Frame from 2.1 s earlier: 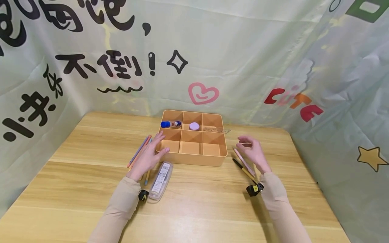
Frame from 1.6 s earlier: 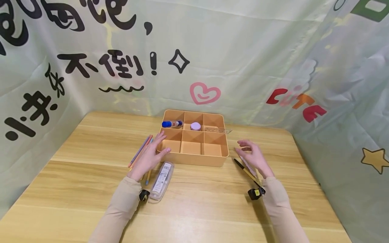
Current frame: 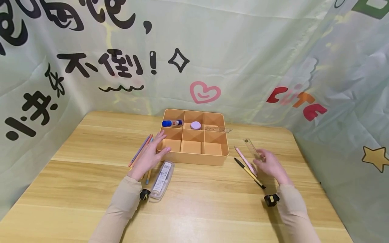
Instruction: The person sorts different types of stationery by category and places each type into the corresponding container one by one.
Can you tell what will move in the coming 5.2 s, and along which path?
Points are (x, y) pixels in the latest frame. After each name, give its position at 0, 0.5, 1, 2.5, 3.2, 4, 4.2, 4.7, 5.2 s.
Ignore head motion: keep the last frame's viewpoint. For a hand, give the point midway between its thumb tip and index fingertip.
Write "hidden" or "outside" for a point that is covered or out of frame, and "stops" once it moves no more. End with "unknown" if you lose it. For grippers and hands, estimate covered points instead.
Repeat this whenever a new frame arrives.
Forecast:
clear plastic ruler: (253, 150) (254, 152) (254, 151) (252, 152) (253, 150) (250, 146) (250, 145) (246, 144) (244, 143)
right hand: (259, 156) (267, 162) (267, 163) (265, 165) (266, 159) (266, 154) (266, 154) (263, 153) (260, 151)

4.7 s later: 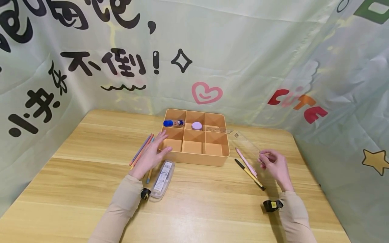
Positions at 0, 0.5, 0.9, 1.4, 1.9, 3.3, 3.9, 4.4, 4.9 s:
clear plastic ruler: (247, 145) (245, 144) (244, 142) (247, 139) (245, 136) (231, 133) (226, 136) (224, 136) (223, 136)
right hand: (264, 154) (261, 152) (260, 151) (262, 147) (259, 144) (246, 142) (242, 143) stops

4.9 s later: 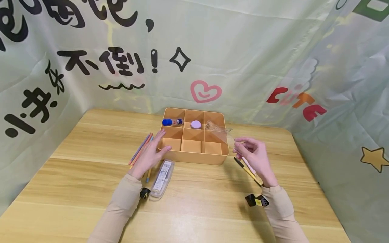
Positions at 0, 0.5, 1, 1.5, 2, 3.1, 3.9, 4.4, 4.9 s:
clear plastic ruler: (222, 135) (219, 135) (215, 135) (209, 135) (205, 136) (227, 118) (218, 128) stops
right hand: (239, 143) (236, 143) (231, 143) (225, 143) (222, 142) (245, 121) (237, 123) (244, 137) (242, 141)

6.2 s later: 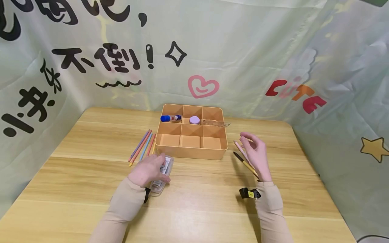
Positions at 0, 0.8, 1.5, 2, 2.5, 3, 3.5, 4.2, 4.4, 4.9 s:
clear plastic case with white label: (161, 175) (161, 175) (160, 175) (163, 176) (170, 164) (171, 148) (168, 131) (162, 131) (161, 135) (161, 137)
left hand: (170, 174) (169, 171) (166, 175) (167, 177) (172, 166) (174, 152) (169, 136) (163, 135) (164, 138) (164, 140)

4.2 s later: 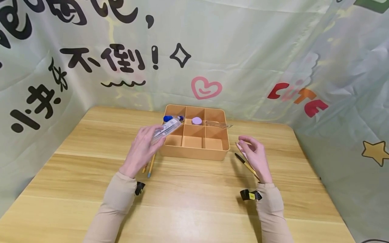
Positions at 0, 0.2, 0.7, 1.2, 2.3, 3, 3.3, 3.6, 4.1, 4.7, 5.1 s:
clear plastic case with white label: (166, 130) (165, 134) (165, 137) (165, 138) (166, 138) (170, 139) stops
left hand: (167, 134) (167, 137) (167, 139) (167, 139) (168, 140) (169, 137) (167, 135) (163, 132) (157, 133) (156, 149) (157, 161)
right hand: (243, 140) (242, 139) (242, 140) (242, 141) (240, 141) (239, 141) (239, 142) (238, 142) (234, 144) stops

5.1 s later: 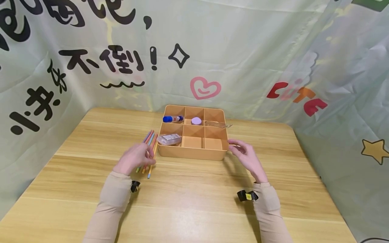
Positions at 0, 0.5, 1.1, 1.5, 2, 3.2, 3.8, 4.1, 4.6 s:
yellow pencil with blue eraser: (153, 157) (153, 157) (153, 158) (152, 157) (153, 157) (149, 149) (147, 137) (146, 135) (143, 130)
left hand: (156, 162) (160, 170) (157, 167) (155, 166) (151, 165) (151, 158) (151, 151) (146, 148) (143, 141)

